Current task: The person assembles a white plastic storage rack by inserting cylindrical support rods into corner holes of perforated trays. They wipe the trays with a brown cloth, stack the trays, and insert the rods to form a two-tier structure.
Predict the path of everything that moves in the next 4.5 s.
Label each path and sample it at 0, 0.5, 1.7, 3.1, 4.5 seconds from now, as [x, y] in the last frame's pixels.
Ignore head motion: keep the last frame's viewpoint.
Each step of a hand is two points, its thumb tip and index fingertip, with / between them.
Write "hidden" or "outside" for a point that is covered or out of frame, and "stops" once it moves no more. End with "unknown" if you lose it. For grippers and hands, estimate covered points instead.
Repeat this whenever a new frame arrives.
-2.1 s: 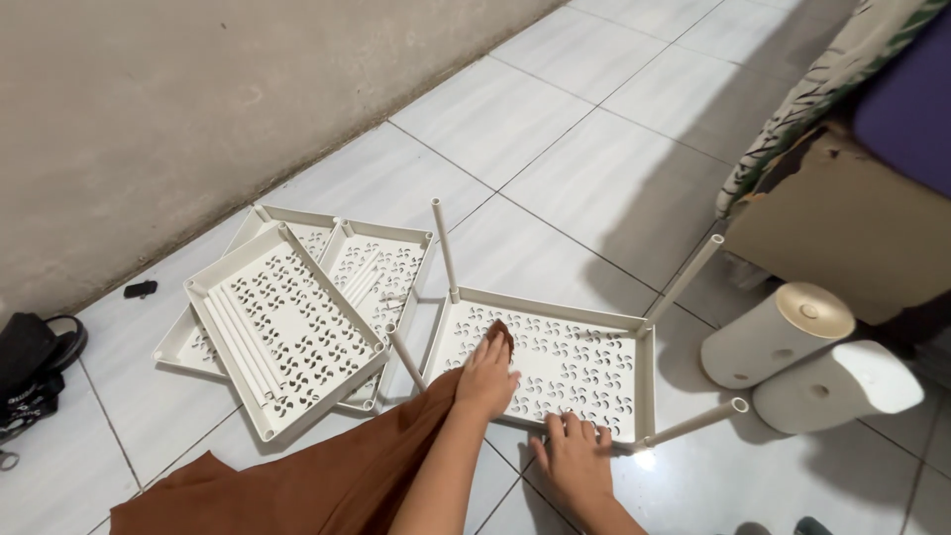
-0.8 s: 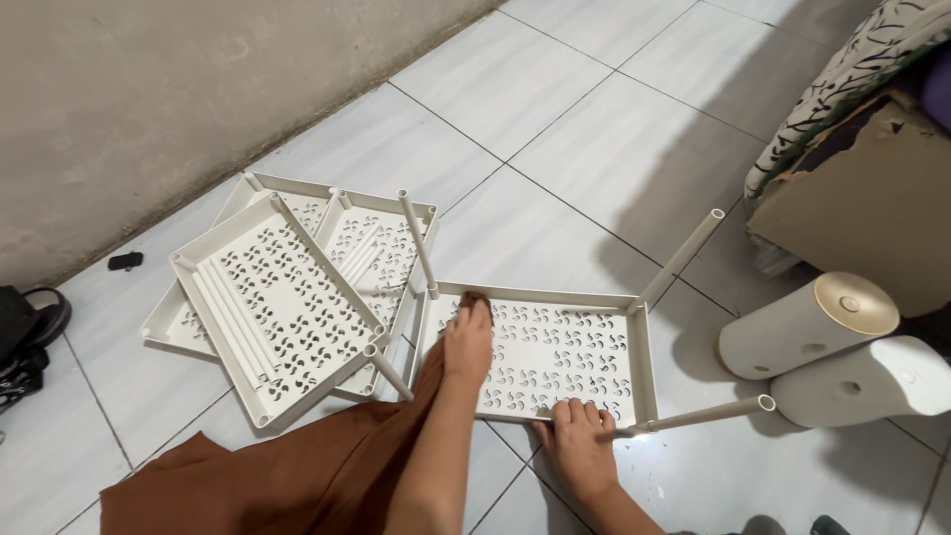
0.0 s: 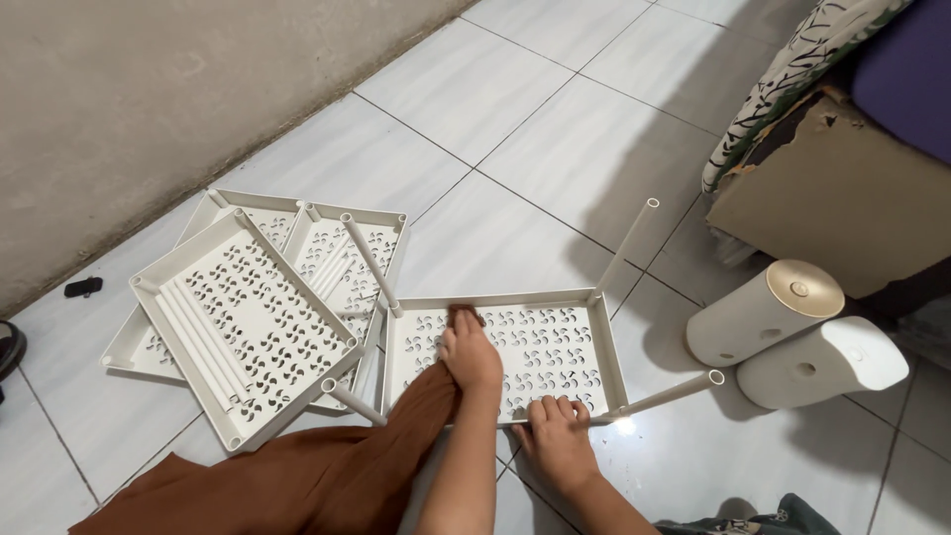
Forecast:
brown cloth: [297, 479] [327, 476] [353, 471] [324, 486] [263, 498]
white perforated tray with upright rods: [502, 357] [489, 360] [482, 363] [501, 360] [517, 364]
left hand: [478, 336]/[472, 311] [531, 340]/[541, 319] [567, 371]/[574, 368] [585, 410]/[606, 407] [462, 423]/[460, 417]
right hand: [517, 428]/[533, 413] [521, 433]/[530, 414] [513, 436]/[515, 397] [616, 415]/[622, 370] [608, 425]/[622, 425]

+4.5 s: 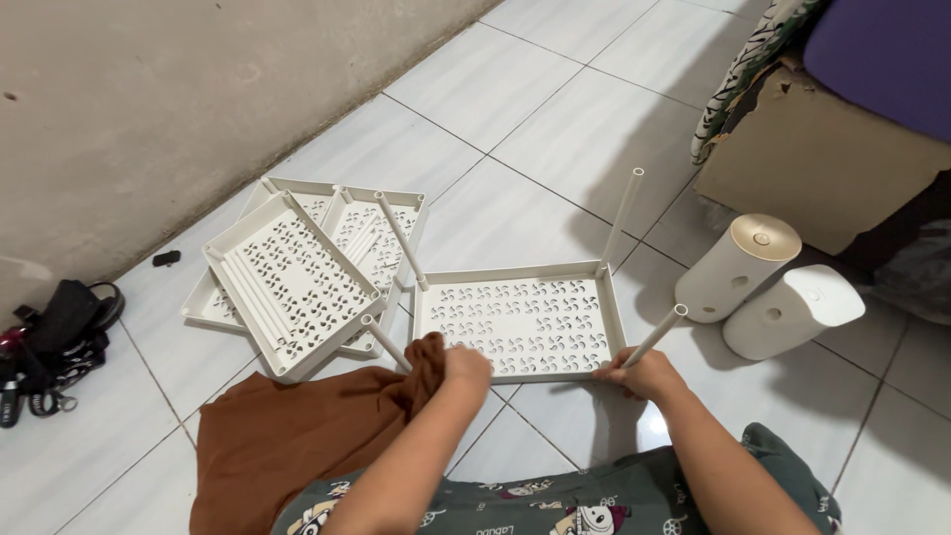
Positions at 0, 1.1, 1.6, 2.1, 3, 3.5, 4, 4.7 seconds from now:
brown cloth: [297, 428] [319, 413] [335, 417] [312, 425] [331, 413] [317, 419] stops
white perforated tray with upright rods: [516, 324] [510, 299] [512, 311] [505, 310] [505, 302] [509, 308] [511, 309] [528, 302]
left hand: [467, 376]/[466, 372] [499, 317]/[505, 315] [547, 352]/[549, 341] [470, 316]/[458, 307] [501, 309]/[497, 283] [438, 303]/[428, 285] [466, 315]/[456, 293] [505, 331]/[482, 333]
right hand: [596, 377]/[610, 378] [589, 362]/[603, 375] [603, 373]/[622, 334] [606, 372]/[613, 380] [604, 373]/[608, 387] [606, 370]/[607, 369] [616, 353]/[603, 360] [623, 349]/[606, 355]

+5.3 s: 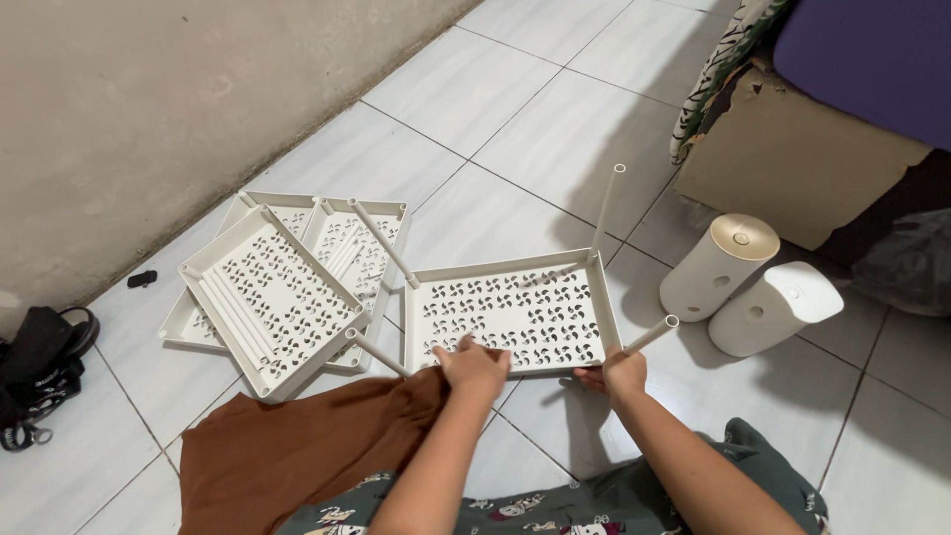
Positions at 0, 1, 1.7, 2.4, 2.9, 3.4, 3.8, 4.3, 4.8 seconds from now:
brown cloth: [305, 438] [333, 442] [291, 480] outside [189, 474] stops
white perforated tray with upright rods: [511, 315] [504, 327] [489, 343] stops
white perforated tray with loose rods: [275, 302] [275, 302] [275, 302] [275, 302] [246, 302] [193, 260] [275, 205] [447, 189] [492, 208]
left hand: [505, 349]/[469, 346] [528, 386]/[523, 357] [463, 411]/[476, 411] [222, 447]/[214, 447] [256, 364]/[274, 368] [230, 334]/[252, 329] [335, 327]/[346, 321] [462, 310]/[447, 279] [297, 238]/[338, 240]
right hand: [613, 348]/[597, 353] [613, 353]/[601, 359] [604, 354]/[594, 363] [686, 402]/[707, 402] [724, 382]/[738, 383] [608, 369]/[606, 363] [444, 342]/[472, 286] [610, 248]/[618, 205] [689, 193]/[665, 182]

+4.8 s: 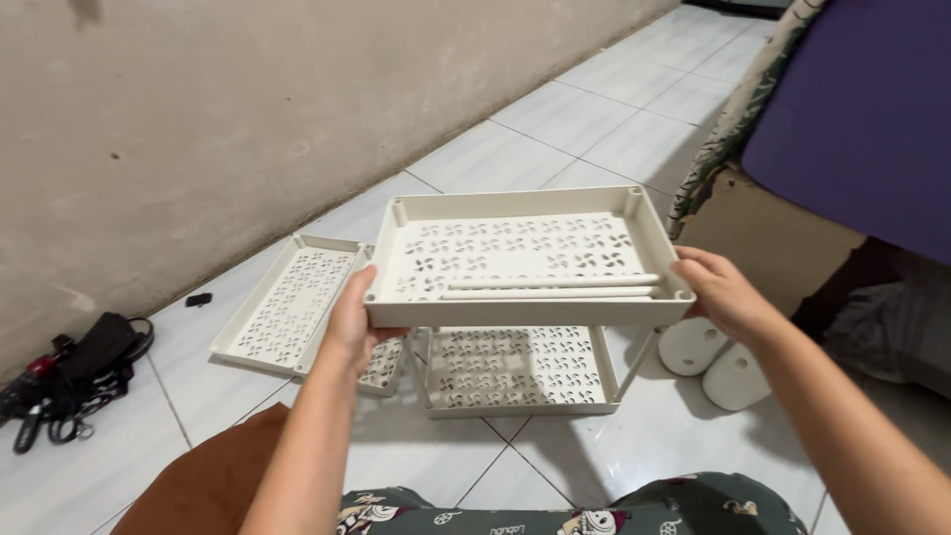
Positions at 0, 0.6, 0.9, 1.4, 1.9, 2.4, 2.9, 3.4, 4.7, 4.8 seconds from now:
white perforated tray with loose rods: [523, 257] [518, 280] [495, 281] [493, 277] [497, 279] [499, 277] [505, 275] [508, 275] [516, 284] [519, 285]
left hand: [370, 268]/[394, 275] [371, 297]/[393, 293] [350, 302]/[372, 295] [352, 294]/[370, 285] [361, 295]/[377, 282] [361, 293]/[379, 287] [373, 300]/[387, 290] [376, 306]/[393, 286] [397, 341]/[427, 326] [402, 343]/[438, 337]
right hand: [677, 260]/[660, 252] [653, 336]/[623, 335] [655, 343]/[622, 342] [656, 332]/[617, 351] [632, 314]/[610, 324] [628, 320]/[610, 334] [632, 289]/[621, 303] [639, 264]/[636, 289] [420, 377]/[429, 338] [402, 375]/[416, 349]

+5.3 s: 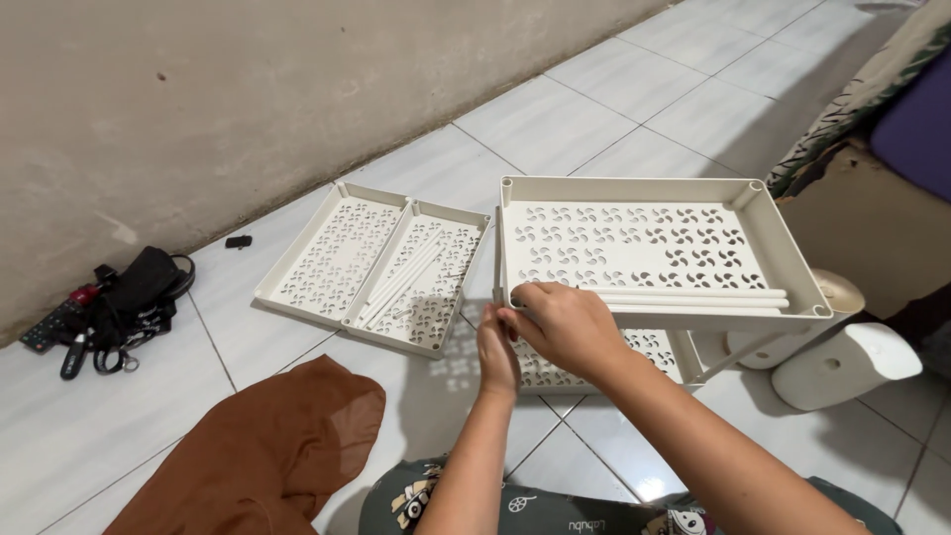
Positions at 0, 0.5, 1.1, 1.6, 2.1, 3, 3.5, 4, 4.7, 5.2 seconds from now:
white perforated tray with upright rods: [606, 357] [606, 357] [606, 357] [606, 357] [606, 357] [609, 341] [600, 347] [599, 310] [592, 352] [562, 370]
white perforated tray with loose rods: [651, 253] [651, 252] [654, 252] [661, 246] [645, 247] [626, 247] [622, 253] [628, 210] [611, 217] [607, 255]
left hand: [484, 305]/[508, 322] [484, 311]/[508, 325] [494, 315]/[522, 321] [500, 311]/[517, 308] [488, 301]/[511, 309] [483, 288]/[486, 283] [488, 295]/[463, 277] [652, 299]/[580, 262] [530, 232]/[546, 214] [529, 218]/[547, 209]
right hand: [503, 313]/[529, 313] [499, 313]/[522, 316] [437, 283]/[449, 234] [433, 268]/[450, 204] [527, 244]/[540, 195] [795, 308]/[754, 315] [783, 311]/[754, 312] [734, 325]/[730, 295] [719, 397]/[702, 391] [620, 411]/[599, 388]

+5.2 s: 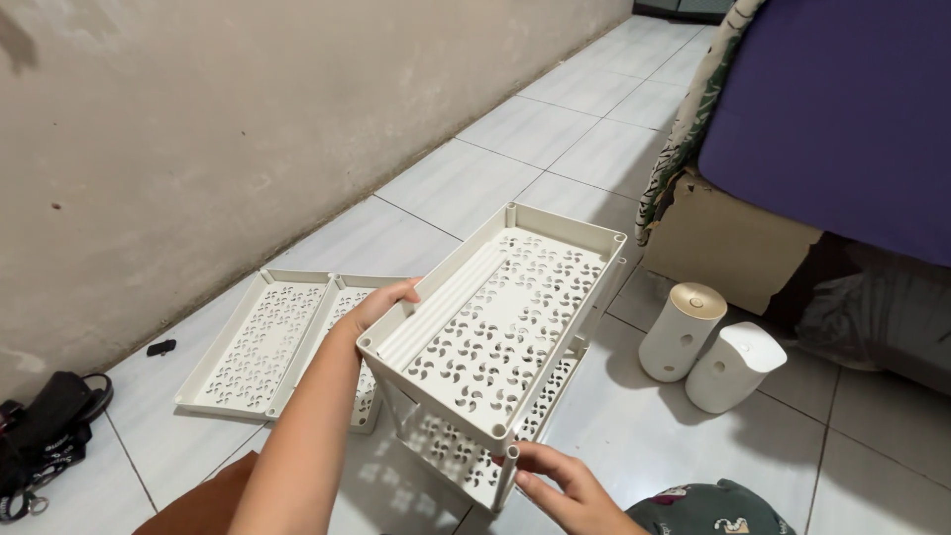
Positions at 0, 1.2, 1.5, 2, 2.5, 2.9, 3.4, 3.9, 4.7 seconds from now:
white perforated tray with upright rods: [483, 438] [518, 398] stops
left hand: [415, 301]/[438, 285] [401, 407]/[436, 410] [403, 408]/[431, 412] [408, 402]/[430, 395] [414, 405]/[434, 395] [375, 397]/[401, 384] [468, 336]/[434, 313] [443, 330]/[430, 313] [423, 316]/[390, 285]
right hand: [521, 476]/[504, 455] [443, 444]/[437, 431] [437, 443]/[432, 433] [431, 446]/[429, 437] [431, 441]/[432, 442] [434, 446]/[434, 437] [435, 438]/[432, 435] [439, 436]/[456, 393] [435, 433]/[455, 394]

